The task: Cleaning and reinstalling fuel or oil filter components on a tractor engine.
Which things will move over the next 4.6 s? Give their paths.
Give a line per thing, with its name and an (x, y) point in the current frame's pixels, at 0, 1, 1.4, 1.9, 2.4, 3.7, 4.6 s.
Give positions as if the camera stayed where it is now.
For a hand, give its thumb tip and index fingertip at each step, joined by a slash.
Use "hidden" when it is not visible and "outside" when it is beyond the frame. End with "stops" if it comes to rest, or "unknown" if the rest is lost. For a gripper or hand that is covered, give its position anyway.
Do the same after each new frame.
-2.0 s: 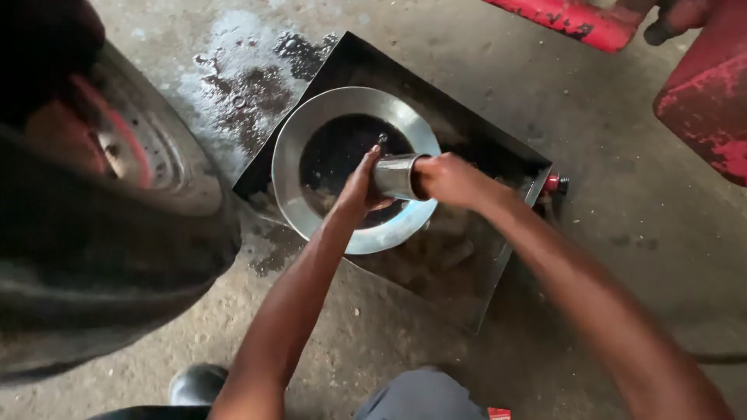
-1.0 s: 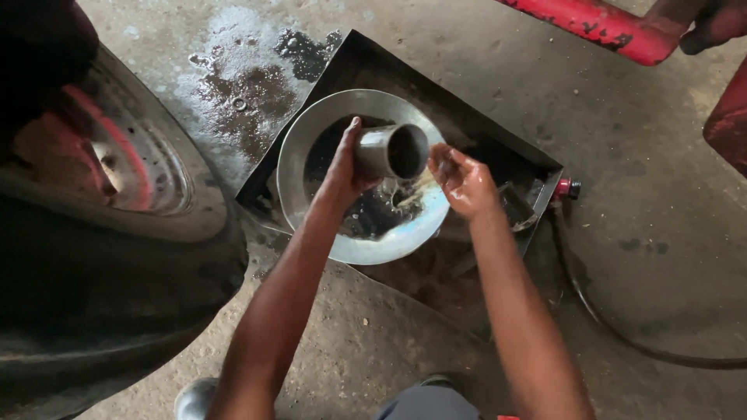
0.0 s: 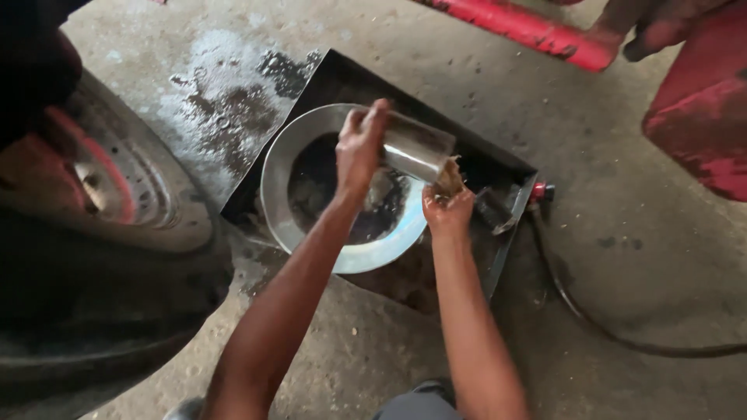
cylindrical metal filter canister: (416, 147) (401, 134) (414, 130) (449, 142) (372, 146) (347, 174) (377, 193)
left hand: (379, 104)/(377, 112) (354, 108)/(388, 121) (364, 100)/(389, 113) (469, 124)/(429, 87) (318, 135)/(346, 138) (308, 145)/(336, 148) (345, 166)/(372, 175)
right hand: (459, 175)/(453, 161) (577, 60)/(536, 41) (511, 105)/(493, 103) (474, 137)/(454, 118) (525, 111)/(502, 94) (417, 147)/(410, 152) (395, 155)/(398, 141)

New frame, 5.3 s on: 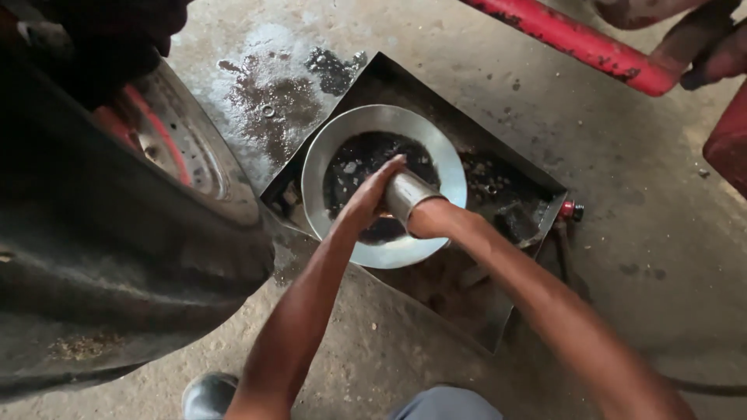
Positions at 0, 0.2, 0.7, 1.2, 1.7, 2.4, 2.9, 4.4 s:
left hand: (390, 155)/(404, 170) (405, 154)/(414, 174) (401, 157)/(406, 162) (392, 156)/(404, 163) (406, 156)/(401, 167) (398, 171)/(406, 176) (386, 163)/(393, 157) (392, 162)/(404, 155)
right hand: (410, 211)/(396, 202) (390, 198)/(378, 184) (393, 193)/(391, 185) (391, 193)/(391, 179) (402, 173)/(398, 167) (402, 180)/(394, 182) (394, 175)/(390, 171) (396, 186)/(391, 176)

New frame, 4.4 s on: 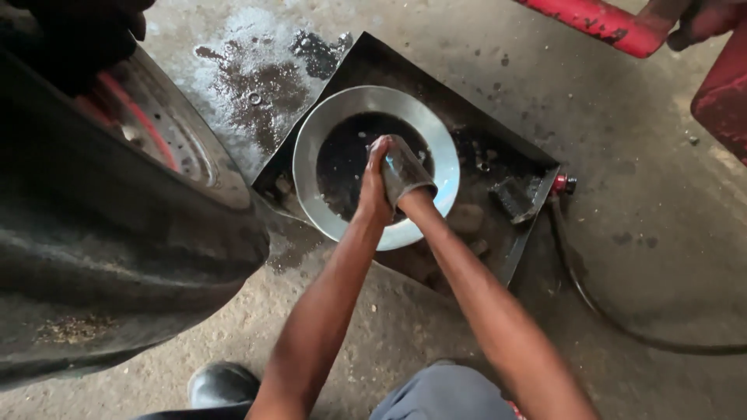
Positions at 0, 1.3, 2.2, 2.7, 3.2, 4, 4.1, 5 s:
cylindrical metal filter canister: (405, 171) (380, 167) (381, 165) (381, 172) (384, 160) (390, 146) (392, 154) (337, 110)
left hand: (376, 145)/(388, 136) (346, 134)/(365, 137) (348, 140)/(375, 145) (355, 144)/(378, 153) (356, 134)/(367, 137) (368, 126)/(363, 137) (352, 127)/(359, 124) (364, 116)/(317, 90)
right hand: (384, 169)/(378, 158) (477, 185)/(473, 170) (423, 164)/(421, 160) (398, 142)/(396, 136) (398, 191)/(393, 169) (378, 158)/(377, 145) (384, 172)/(383, 159) (386, 181)/(392, 155)

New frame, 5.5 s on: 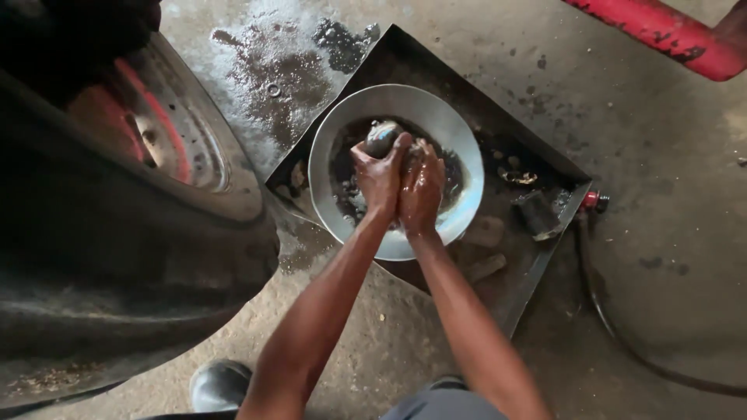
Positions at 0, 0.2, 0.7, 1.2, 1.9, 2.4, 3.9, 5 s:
cylindrical metal filter canister: (385, 144) (398, 151) (409, 148) (392, 154) (392, 174) (397, 174) (394, 179) (394, 189)
left hand: (407, 137)/(373, 144) (420, 146)/(381, 139) (431, 150)/(386, 127) (377, 136)/(355, 141) (403, 157)/(365, 160) (392, 155)/(360, 151) (357, 156)/(367, 164) (353, 158)/(378, 158)
right hand: (413, 157)/(422, 141) (437, 144)/(430, 136) (443, 162)/(441, 162) (436, 191)/(436, 184) (430, 156)/(427, 156) (431, 204)/(428, 197) (445, 201)/(443, 194) (426, 214)/(424, 196)

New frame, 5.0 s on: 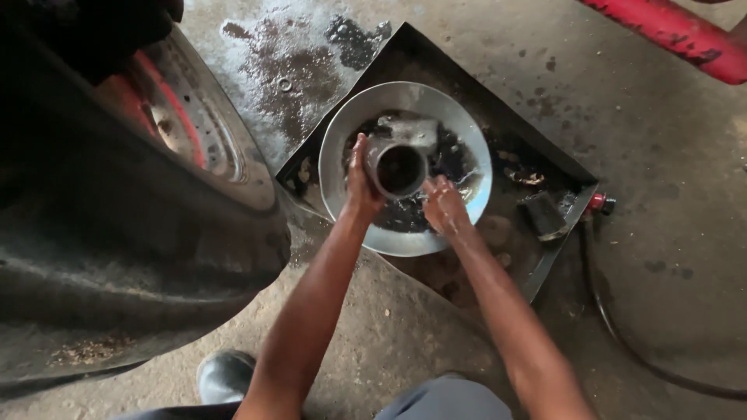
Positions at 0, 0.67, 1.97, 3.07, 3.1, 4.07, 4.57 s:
cylindrical metal filter canister: (398, 169) (400, 176) (420, 130) (406, 91) (407, 89) (410, 77) outside
left hand: (358, 138)/(382, 138) (377, 154)/(394, 161) (438, 139)/(401, 83) (424, 93)/(391, 40) (424, 91)/(387, 41) (404, 46)/(358, 32) outside
right hand: (428, 196)/(426, 179) (427, 157)/(416, 142) (446, 158)/(448, 146) (444, 162)/(432, 172) (441, 165)/(432, 175) (495, 111)/(486, 96) outside

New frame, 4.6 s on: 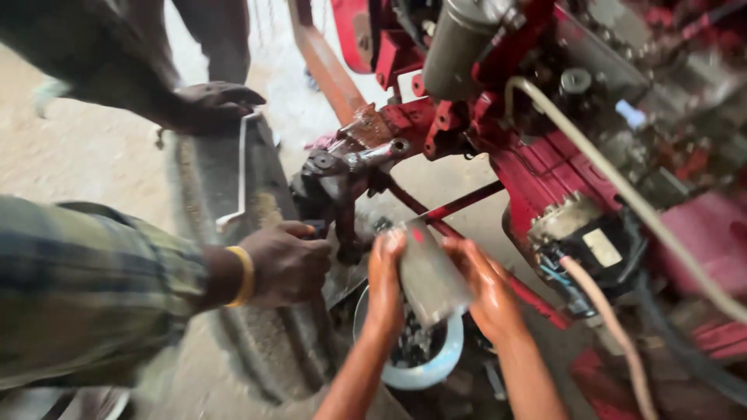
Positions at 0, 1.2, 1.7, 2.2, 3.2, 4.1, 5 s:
cylindrical metal filter canister: (428, 273) (373, 164) (370, 170) (369, 169) (396, 152) (327, 160) (336, 113)
small round metal filter plate: hidden hidden (473, 118) (473, 119) (455, 124) (396, 174) (397, 173)
left hand: (398, 241)/(409, 235) (330, 129)/(359, 134) (330, 135)/(354, 141) (331, 135)/(356, 142) (363, 114)/(394, 125) (303, 126)/(341, 140) (297, 120)/(330, 118)
right hand: (468, 250)/(440, 245) (479, 102)/(472, 94) (480, 136)/(475, 132) (487, 136)/(479, 131) (486, 133)/(478, 131) (410, 184)/(411, 177) (324, 134)/(350, 106)

